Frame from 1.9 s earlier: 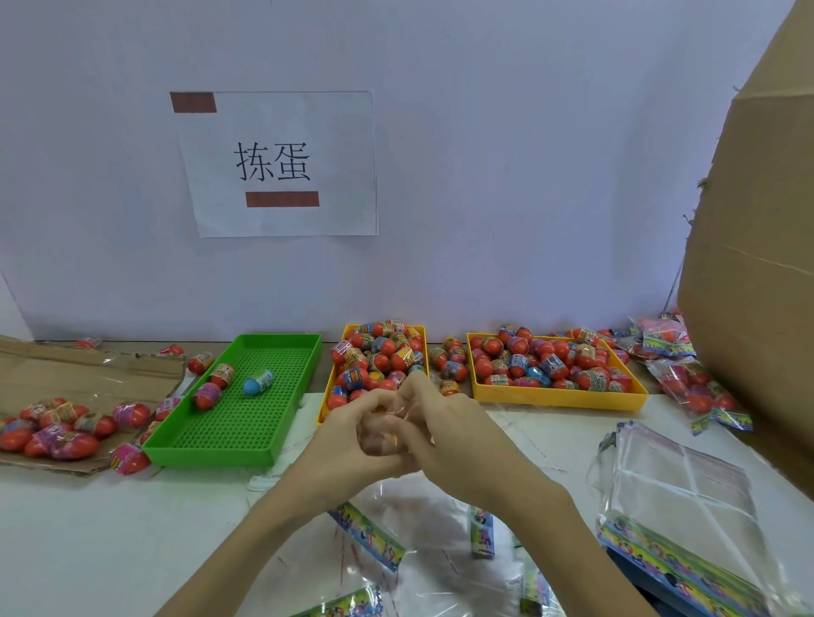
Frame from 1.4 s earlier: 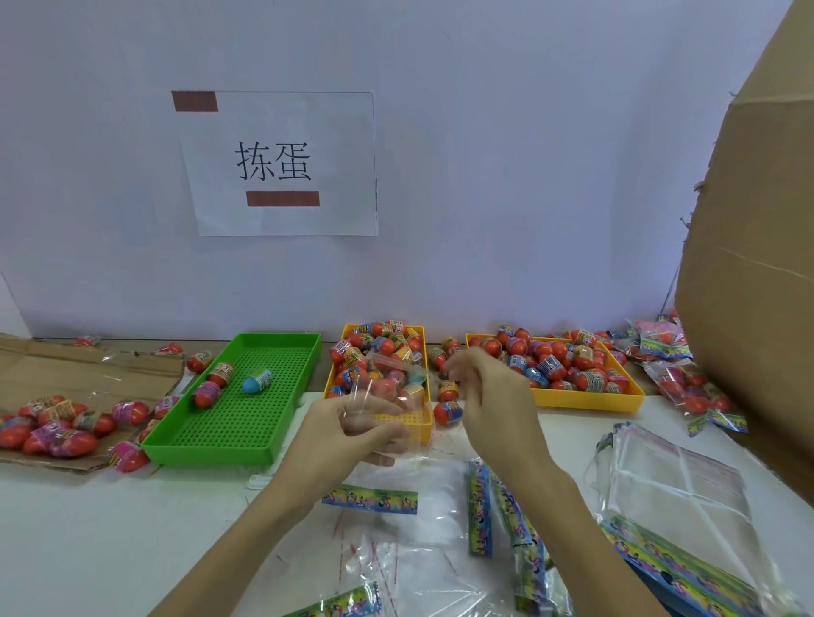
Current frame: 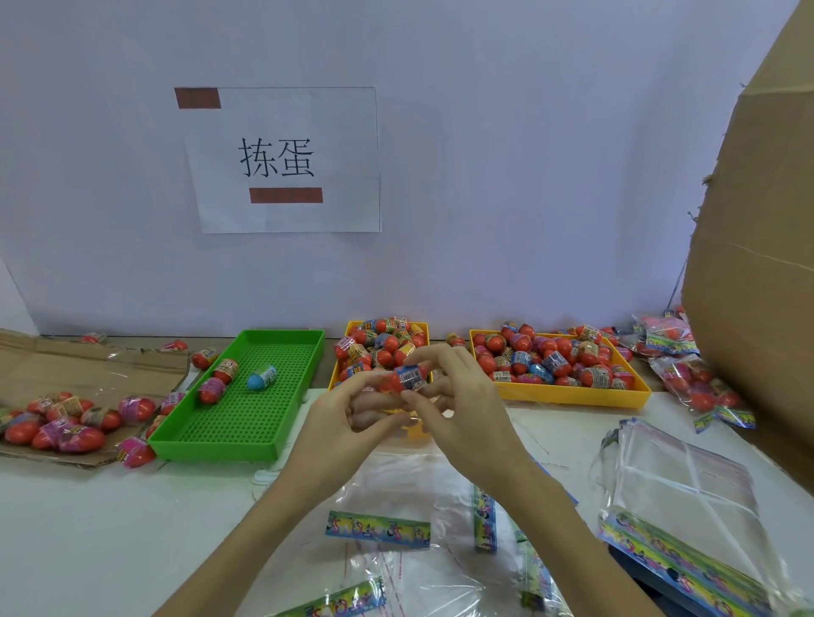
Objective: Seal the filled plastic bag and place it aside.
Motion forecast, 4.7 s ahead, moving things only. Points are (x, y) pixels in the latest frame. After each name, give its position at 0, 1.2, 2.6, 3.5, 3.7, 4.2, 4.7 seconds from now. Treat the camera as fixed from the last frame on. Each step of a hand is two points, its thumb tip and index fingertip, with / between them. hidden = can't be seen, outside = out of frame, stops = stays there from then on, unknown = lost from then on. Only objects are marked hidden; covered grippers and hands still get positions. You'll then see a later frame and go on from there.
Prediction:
clear plastic bag with colorful header: (382, 468) (392, 462) (390, 434) (386, 444) (389, 443) (364, 467) (360, 471)
red egg with blue wrapper: (406, 378) (377, 415) (375, 443) (374, 452) (375, 452) hidden hidden
red egg with tan wrapper: hidden hidden (435, 345) (394, 396) (404, 428) (368, 475) (362, 479)
left hand: (405, 418)/(398, 381) (404, 418)/(404, 374) (394, 397)/(388, 374) (408, 412)/(398, 376) (407, 412)/(399, 375) (405, 405)/(408, 381) (403, 411)/(403, 415)
right hand: (406, 390)/(404, 363) (390, 399)/(382, 401) (432, 356)/(441, 329) (407, 393)/(394, 381) (411, 396)/(402, 402) (453, 361)/(436, 352) (425, 369)/(424, 359)

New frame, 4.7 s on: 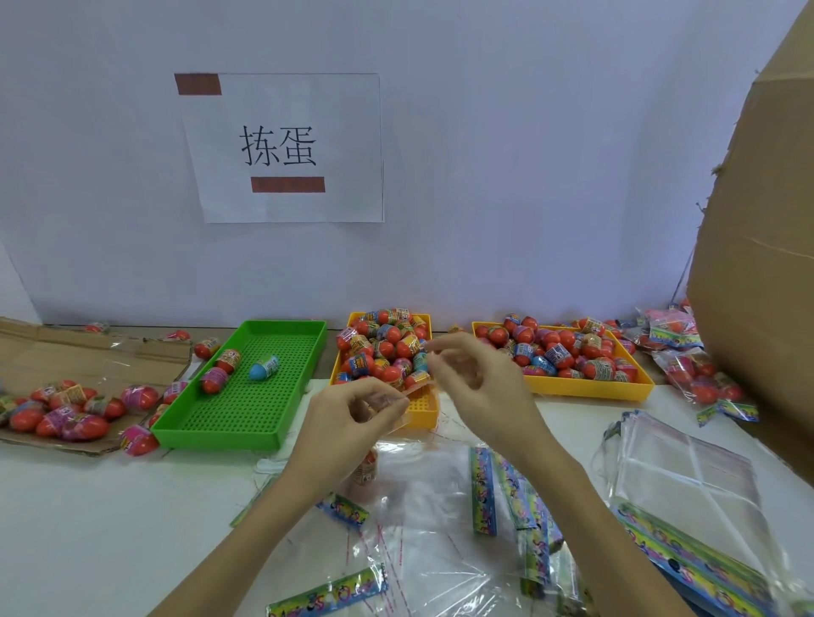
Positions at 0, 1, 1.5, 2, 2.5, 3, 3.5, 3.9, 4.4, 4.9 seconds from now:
clear plastic bag with colorful header: (362, 461) (364, 441) (366, 442) (375, 415) (397, 399) (398, 404) (399, 413) (397, 420) (395, 420) (403, 425)
red egg with blue wrapper: hidden (349, 456) (351, 454) (361, 433) (384, 417) (383, 423) (385, 430) (385, 433) (383, 434) (392, 435)
red egg with tan wrapper: (364, 468) (376, 455) (378, 453) (386, 425) (411, 412) (409, 421) (409, 429) (409, 432) (410, 434) (417, 434)
red egg with green wrapper: hidden hidden hidden hidden hidden hidden (462, 346) (400, 363) (405, 369) (402, 379)
left hand: (406, 401)/(406, 405) (367, 378)/(383, 373) (367, 375)/(386, 378) (342, 342)/(370, 354) (372, 369)/(369, 366) (380, 378)/(383, 372) (386, 384)/(389, 378) (392, 388)/(389, 377) (395, 391)/(392, 371) (399, 397)/(397, 370)
right hand: (428, 360)/(427, 349) (481, 349)/(492, 311) (447, 373)/(435, 365) (388, 398)/(394, 399) (427, 357)/(427, 381) (491, 362)/(490, 369) (458, 344)/(458, 314) (402, 374)/(400, 349) (403, 378)/(407, 351) (414, 376)/(405, 357)

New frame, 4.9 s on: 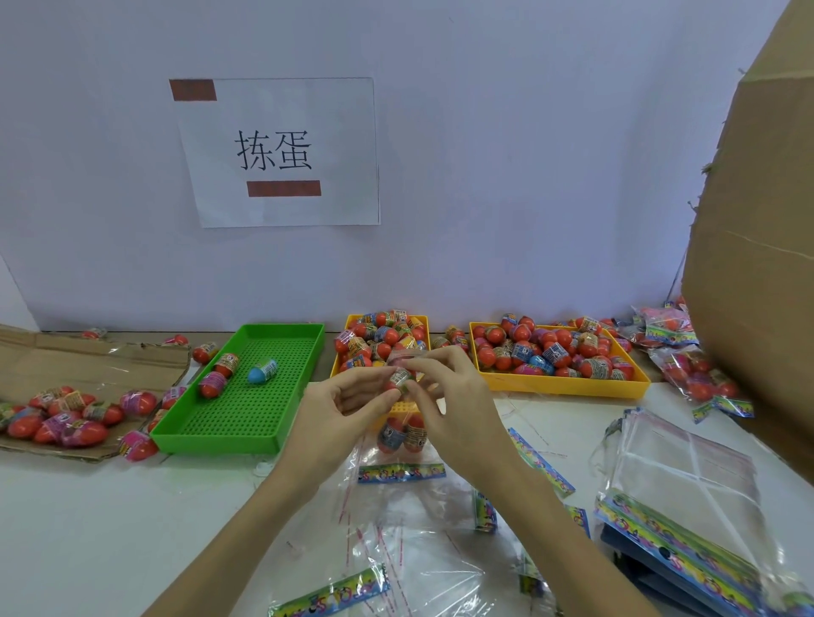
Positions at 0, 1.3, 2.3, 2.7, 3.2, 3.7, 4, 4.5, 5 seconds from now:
clear plastic bag with colorful header: (401, 426) (356, 403) (376, 418) (383, 421) (396, 427) (381, 429) (385, 427) (388, 418) (380, 450)
red egg with blue wrapper: (390, 436) (344, 424) (365, 437) (372, 442) (386, 445) (367, 449) (369, 447) (366, 454) (363, 461)
red egg with tan wrapper: (415, 435) (367, 423) (389, 441) (397, 442) (411, 444) (393, 450) (396, 448) (396, 445) (390, 469)
red egg with green wrapper: (399, 380) (351, 393) (384, 411) (390, 414) (398, 417) (377, 419) (381, 415) (380, 405) (375, 432)
red egg with orange wrapper: hidden hidden (400, 370) (397, 375) (397, 388) (400, 403) (404, 401) (405, 406) (400, 428)
left hand: (396, 398)/(394, 371) (335, 362)/(340, 361) (371, 374)/(375, 370) (375, 379)/(381, 374) (385, 384)/(391, 380) (366, 376)/(369, 375) (373, 372)/(379, 374) (398, 425)/(391, 378) (385, 386)/(382, 391)
right hand: (412, 377)/(402, 358) (412, 386)/(403, 373) (402, 378)/(394, 354) (396, 380)/(402, 363) (405, 377)/(408, 378) (392, 413)/(389, 376) (405, 412)/(401, 385) (409, 388)/(405, 385) (400, 393)/(407, 404)

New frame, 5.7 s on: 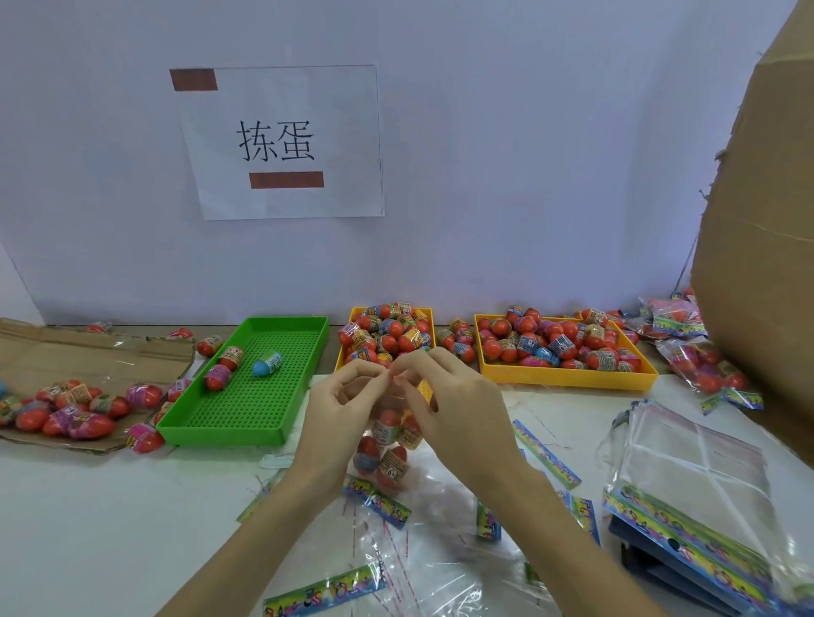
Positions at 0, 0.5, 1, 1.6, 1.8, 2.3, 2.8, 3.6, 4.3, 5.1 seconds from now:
clear plastic bag with colorful header: (384, 447) (384, 446) (388, 450) (375, 414) (364, 413) (378, 415) (385, 415) (398, 415) (398, 421) (388, 421)
red egg with blue wrapper: (366, 455) hidden hidden (362, 439) (350, 433) (362, 437) (368, 437) (384, 433) (383, 434) (370, 429)
red egg with tan wrapper: (392, 467) (386, 465) (388, 468) (387, 438) (374, 437) (387, 441) (394, 438) (408, 436) (408, 434) (393, 437)
red egg with green wrapper: (385, 427) (384, 432) (377, 419) (368, 405) (360, 401) (371, 404) (377, 404) (390, 407) (387, 403) (379, 405)
red egg with orange wrapper: (411, 430) (410, 432) (414, 438) (394, 397) (385, 394) (398, 397) (404, 396) (412, 402) (410, 402) (402, 406)
thin adhesive backing strip: hidden hidden (407, 375) (470, 358) hidden hidden hidden hidden hidden hidden
left hand: (388, 374)/(399, 381) (395, 379)/(407, 371) (400, 383)/(410, 377) (343, 362)/(355, 361) (336, 357)/(348, 356) (352, 360)/(363, 359) (358, 359)/(373, 358) (371, 380)/(366, 358) (363, 386)/(368, 375) (370, 391)/(372, 375)
right hand: (399, 375)/(395, 370) (410, 370)/(409, 368) (414, 371)/(418, 378) (502, 346)/(505, 352) (492, 350)/(499, 366) (449, 378)/(448, 385) (420, 365)/(417, 368) (433, 370)/(432, 373) (438, 374)/(432, 372) (426, 388)/(423, 381)

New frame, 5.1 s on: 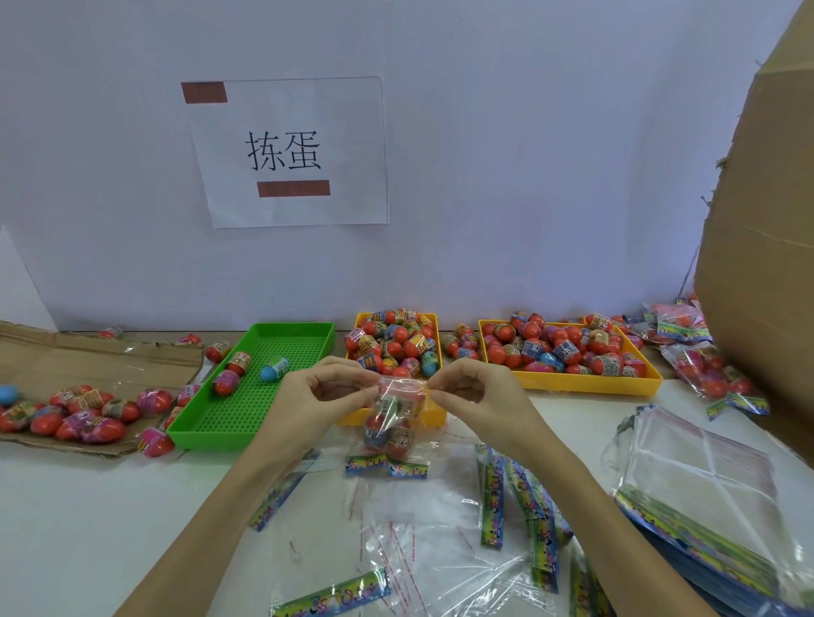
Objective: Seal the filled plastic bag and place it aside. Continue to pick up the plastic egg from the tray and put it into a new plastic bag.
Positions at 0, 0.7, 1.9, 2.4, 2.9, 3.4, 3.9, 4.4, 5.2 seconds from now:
clear plastic bag with colorful header: (394, 426) (388, 419) (403, 397) (396, 372) (400, 357) (393, 373) (394, 415) (471, 324) (655, 336)
red egg with blue wrapper: (376, 434) (368, 431) (392, 414) hidden hidden hidden hidden hidden hidden
red egg with tan wrapper: (399, 441) (393, 436) (393, 389) hidden hidden hidden hidden hidden hidden
red egg with green wrapper: (385, 410) (382, 401) (429, 410) hidden hidden hidden hidden hidden hidden
red egg with orange wrapper: (408, 411) (406, 406) (427, 383) hidden hidden hidden hidden hidden hidden
left hand: (376, 396)/(378, 380) (373, 386)/(377, 360) (376, 360)/(385, 371) (352, 347)/(359, 352) (386, 385)/(370, 346) (384, 377)/(380, 360) (376, 368)/(385, 368) (340, 342)/(363, 341) (450, 478)/(462, 468)
right hand: (432, 393)/(429, 386) (426, 388)/(426, 395) (433, 361)/(424, 365) (453, 338)/(428, 362) (452, 366)/(443, 374) (426, 377)/(440, 378) (422, 389)/(421, 385) (509, 329)/(483, 346) (481, 363)/(462, 361)

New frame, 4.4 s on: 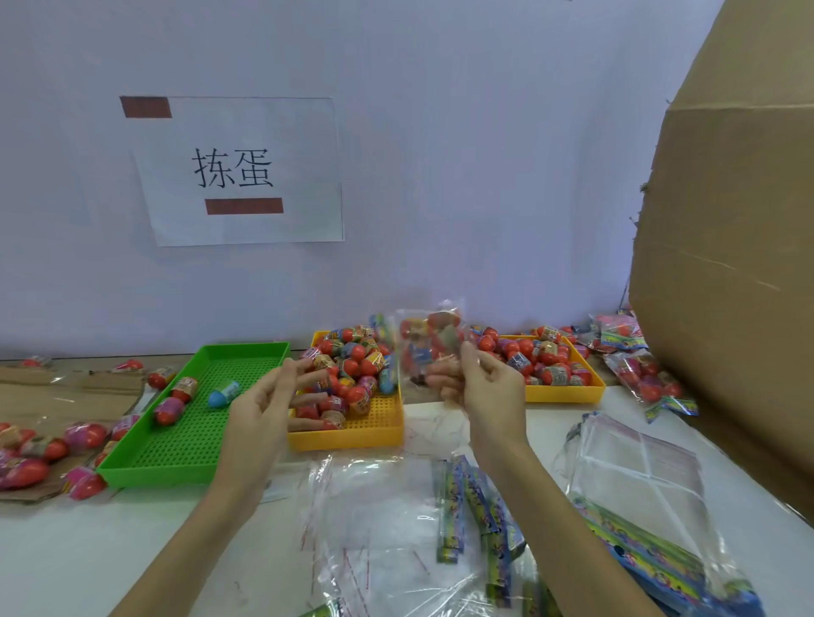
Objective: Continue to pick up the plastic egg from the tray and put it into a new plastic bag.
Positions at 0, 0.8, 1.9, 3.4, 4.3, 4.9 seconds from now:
clear plastic bag with colorful header: (424, 341) (592, 348) stops
clear plastic bag with colorful header: (388, 509) (392, 506) (389, 457) (386, 463) (384, 439) (370, 454)
left hand: (292, 363)/(317, 361) (406, 498)/(418, 486) (365, 440)/(363, 414) (336, 392)/(348, 394) (339, 409)/(322, 363) (391, 411)/(384, 408)
right hand: (461, 344)/(437, 362) (437, 379)/(418, 377) (424, 377)/(423, 374) (379, 401)/(362, 386) (398, 376)/(390, 355) (411, 366)/(400, 376)

